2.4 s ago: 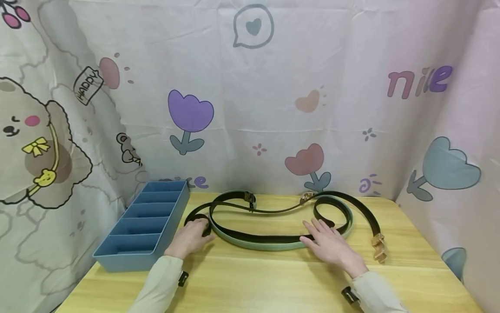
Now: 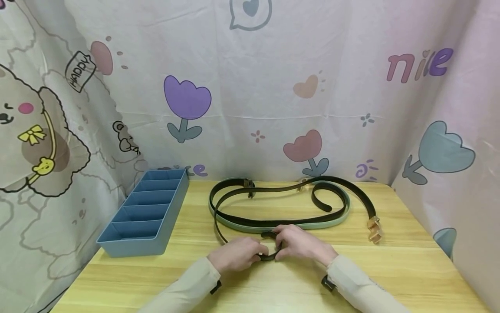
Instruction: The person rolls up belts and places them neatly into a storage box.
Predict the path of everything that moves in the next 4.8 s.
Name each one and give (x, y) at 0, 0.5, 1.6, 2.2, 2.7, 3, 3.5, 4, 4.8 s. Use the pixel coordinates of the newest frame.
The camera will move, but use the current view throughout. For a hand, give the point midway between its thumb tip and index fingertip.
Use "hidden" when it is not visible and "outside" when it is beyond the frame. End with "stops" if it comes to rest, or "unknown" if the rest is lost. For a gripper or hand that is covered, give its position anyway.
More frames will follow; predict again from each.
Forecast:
black belt with gold buckle: (250, 190) (250, 190) (250, 190) (252, 190) (255, 189) (257, 189) (258, 189) (262, 190) (264, 188)
left hand: (259, 262) (267, 257) (272, 257) (272, 260) (274, 259) (274, 260) (273, 261) (277, 259) (271, 261)

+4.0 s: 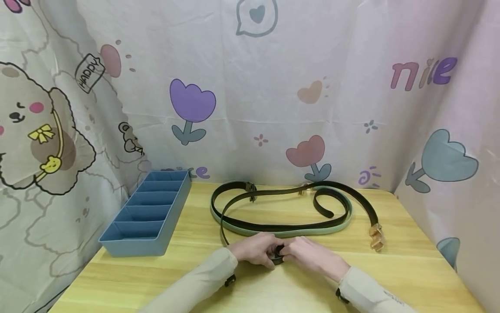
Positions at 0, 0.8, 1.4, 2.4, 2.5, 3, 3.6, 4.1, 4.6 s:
left hand: (277, 263) (271, 265) (273, 264) (271, 265) (271, 265) (272, 265) (267, 266) (272, 261) (273, 260)

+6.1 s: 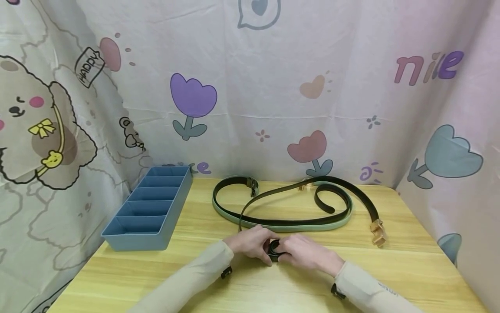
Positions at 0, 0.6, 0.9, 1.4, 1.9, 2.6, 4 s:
black belt with gold buckle: (272, 192) (274, 192) (274, 193) (273, 194) (274, 198) (275, 199) (276, 201)

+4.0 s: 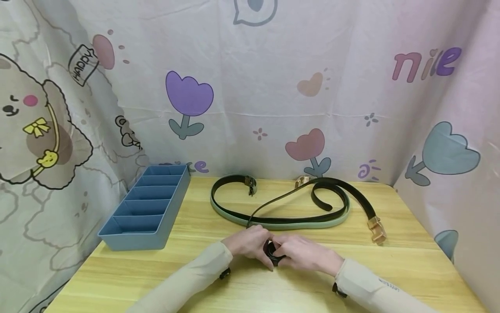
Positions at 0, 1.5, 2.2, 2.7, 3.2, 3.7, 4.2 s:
black belt with gold buckle: (273, 200) (269, 209) (282, 228) (282, 228) (273, 251) stops
left hand: (270, 264) (260, 214) (272, 230) (273, 233) (272, 259) stops
right hand: (272, 269) (273, 265) (274, 264) (273, 263) (274, 263) (313, 238) (374, 231)

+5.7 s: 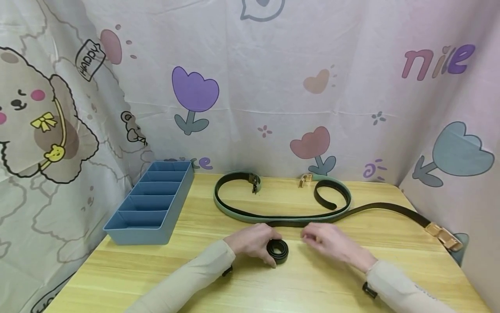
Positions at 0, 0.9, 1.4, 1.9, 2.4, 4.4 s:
black belt with gold buckle: (277, 250) (274, 252) (271, 250) (270, 249) (269, 249) (265, 244)
left hand: (274, 260) (271, 263) (267, 262) (268, 262) (269, 261) (261, 237)
right hand: (299, 242) (274, 265) (273, 266) (270, 266) (268, 265) (400, 225)

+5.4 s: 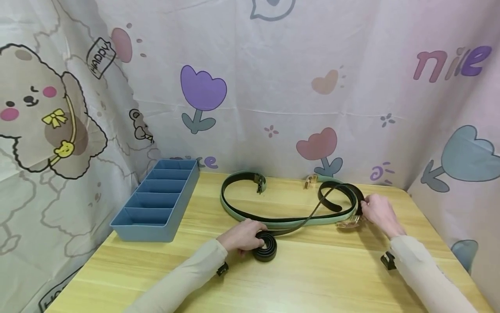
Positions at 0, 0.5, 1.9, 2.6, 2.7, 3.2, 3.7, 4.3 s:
black belt with gold buckle: (265, 245) (266, 244) (269, 245) (271, 247) (270, 247) (272, 247) (273, 250) (278, 243)
left hand: (261, 238) (260, 237) (270, 241) (272, 252) (273, 253) (274, 252) (275, 255) (276, 250)
right hand: (361, 206) (328, 207) (270, 253) (269, 255) (269, 253) stops

